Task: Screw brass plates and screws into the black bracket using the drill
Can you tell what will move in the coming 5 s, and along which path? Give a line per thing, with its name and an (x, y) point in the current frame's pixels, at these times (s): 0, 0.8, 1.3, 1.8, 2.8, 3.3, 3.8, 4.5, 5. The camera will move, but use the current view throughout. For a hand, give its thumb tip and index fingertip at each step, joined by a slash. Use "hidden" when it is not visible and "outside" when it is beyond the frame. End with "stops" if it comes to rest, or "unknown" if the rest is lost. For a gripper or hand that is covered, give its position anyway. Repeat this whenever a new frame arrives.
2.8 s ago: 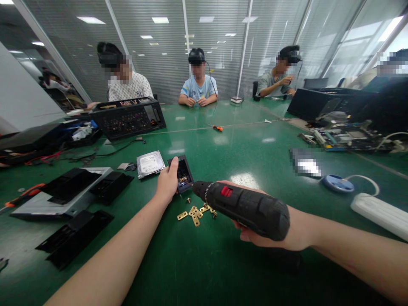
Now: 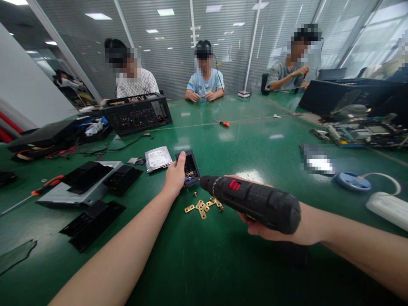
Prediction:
right hand: (251, 234)/(230, 178) (253, 236)/(230, 179) (250, 236)/(228, 177) (251, 236)/(227, 177) (252, 243)/(227, 177) unknown

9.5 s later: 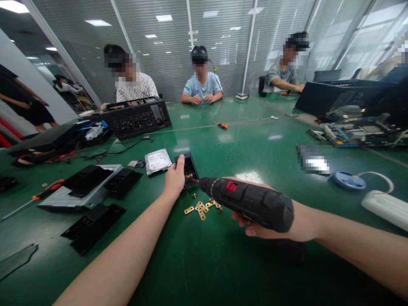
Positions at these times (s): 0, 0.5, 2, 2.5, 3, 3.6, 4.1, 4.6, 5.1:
black cordless drill: (249, 202) (253, 198) (252, 209) (254, 193) (254, 188) (256, 183) stops
left hand: (182, 155)/(188, 167) (182, 155)/(189, 168) (186, 160)/(190, 168) (186, 158)/(189, 169) (187, 157)/(189, 166) stops
right hand: (249, 239)/(224, 180) (254, 244)/(234, 219) (261, 269)/(230, 237) (262, 231)/(229, 195) (256, 213)/(234, 179) (254, 207)/(236, 183) (253, 206)/(239, 189) (254, 206)/(235, 181) (255, 209)/(237, 190)

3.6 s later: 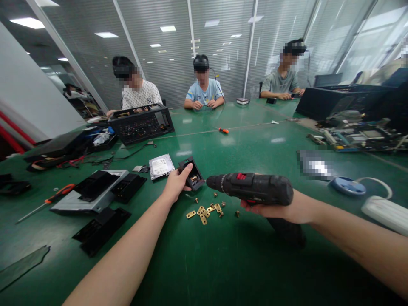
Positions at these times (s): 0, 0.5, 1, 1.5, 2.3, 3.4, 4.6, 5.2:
right hand: (254, 212)/(236, 189) (253, 212)/(239, 194) (253, 211)/(235, 186) (255, 215)/(237, 196) (254, 217)/(233, 187) (252, 215)/(233, 186) (254, 223)/(231, 180) (254, 223)/(229, 180)

